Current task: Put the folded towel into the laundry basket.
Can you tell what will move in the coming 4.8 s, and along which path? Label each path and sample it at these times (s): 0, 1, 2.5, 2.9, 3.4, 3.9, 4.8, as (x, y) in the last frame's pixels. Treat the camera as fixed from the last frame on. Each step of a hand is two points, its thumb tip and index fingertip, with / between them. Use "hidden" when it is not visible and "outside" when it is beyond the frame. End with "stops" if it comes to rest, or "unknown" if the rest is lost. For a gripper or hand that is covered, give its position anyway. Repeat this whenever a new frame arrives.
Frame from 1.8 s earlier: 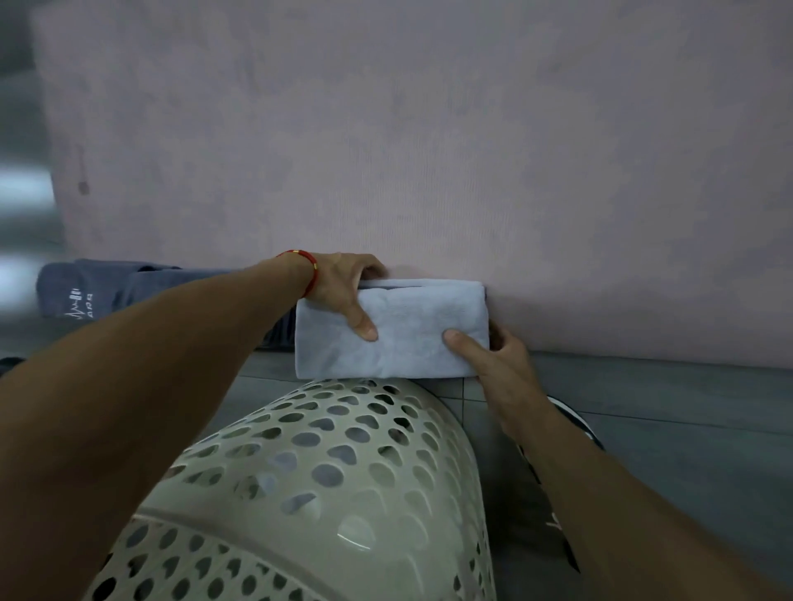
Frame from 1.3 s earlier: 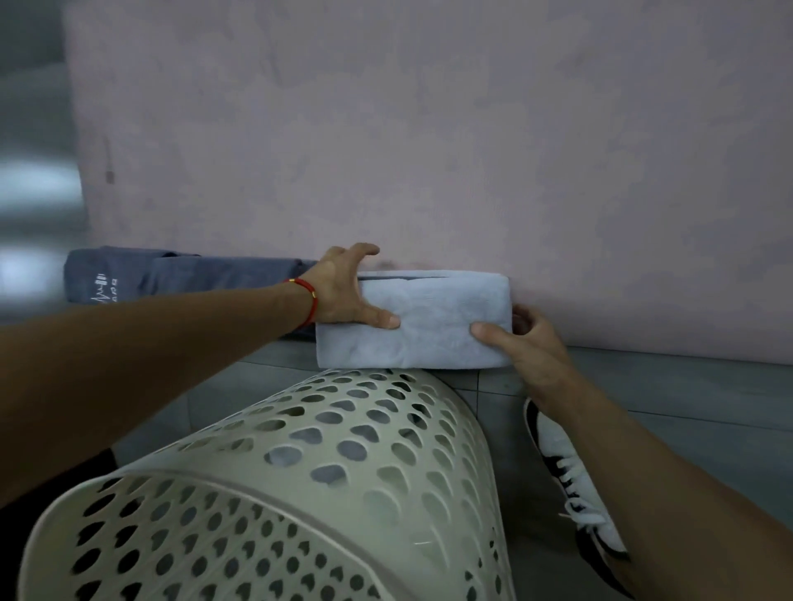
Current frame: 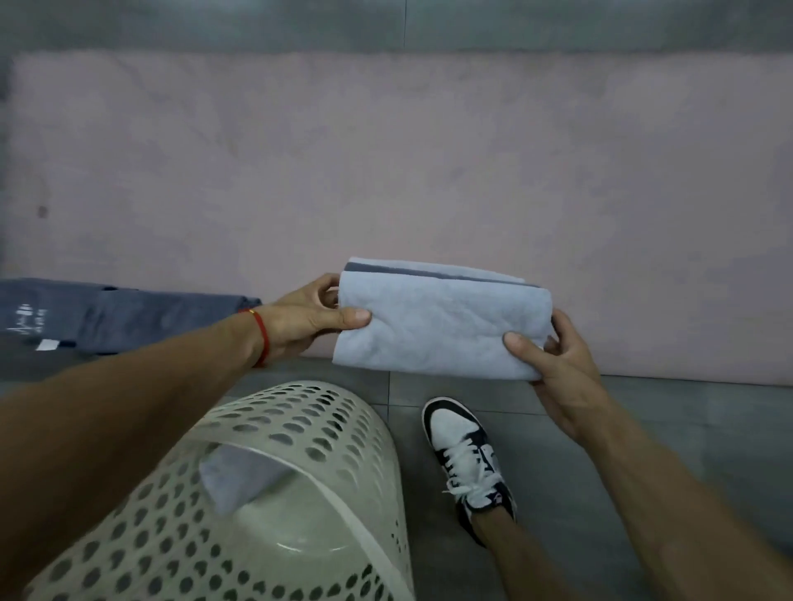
light lavender folded towel: (442, 321) outside (292, 519) (272, 536) stops
left hand: (372, 320)/(367, 284) outside (272, 587)/(275, 533) outside unknown
right hand: (504, 345)/(521, 303) outside/(276, 569) (316, 536)/(313, 505) outside unknown

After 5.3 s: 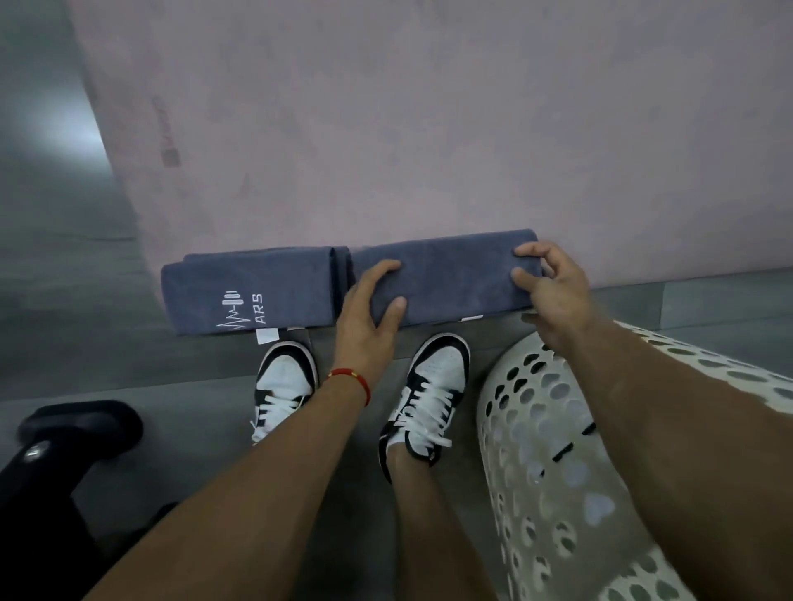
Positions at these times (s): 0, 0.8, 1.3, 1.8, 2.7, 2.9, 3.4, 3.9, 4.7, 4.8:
plain dark blue folded towel: (446, 276) (446, 271) (447, 274) (493, 246) hidden outside (698, 458) (700, 474) (665, 432) (667, 433)
left hand: (402, 301)/(401, 269) (404, 281)/(399, 248) (402, 289)/(398, 255) (419, 261)/(416, 198) unknown
right hand: (511, 273)/(514, 256) (504, 259)/(510, 245) (505, 264)/(510, 250) (584, 250)/(603, 227) unknown

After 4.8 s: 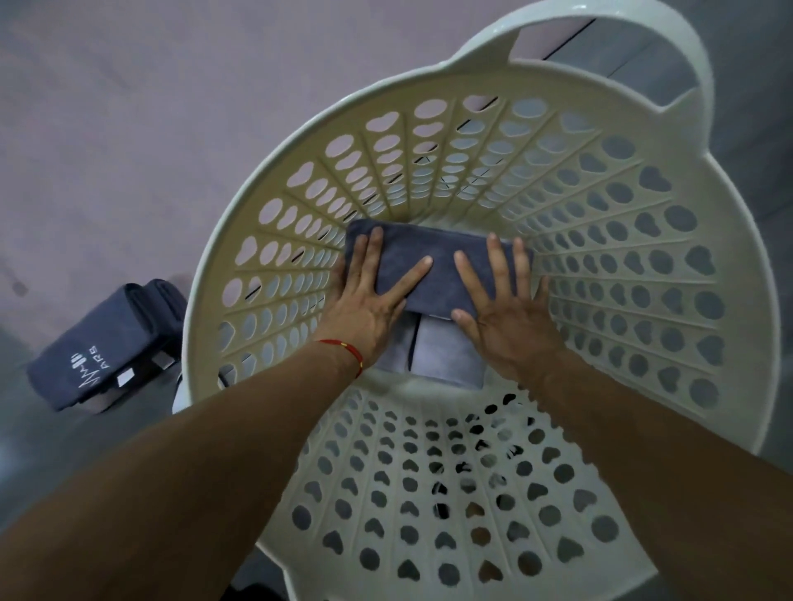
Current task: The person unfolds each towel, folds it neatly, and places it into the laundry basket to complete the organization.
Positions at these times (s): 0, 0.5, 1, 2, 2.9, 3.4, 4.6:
dark blue folded towel with ARS logo: (105, 344) (105, 344) (105, 344) (115, 338) (12, 362) hidden (414, 353)
left hand: (404, 292)/(417, 252) (368, 346)/(407, 276) outside (58, 373)/(58, 360) outside unknown
right hand: (455, 308)/(466, 253) (439, 364)/(457, 281) outside (136, 323)/(150, 287) (50, 342)/(60, 286) unknown

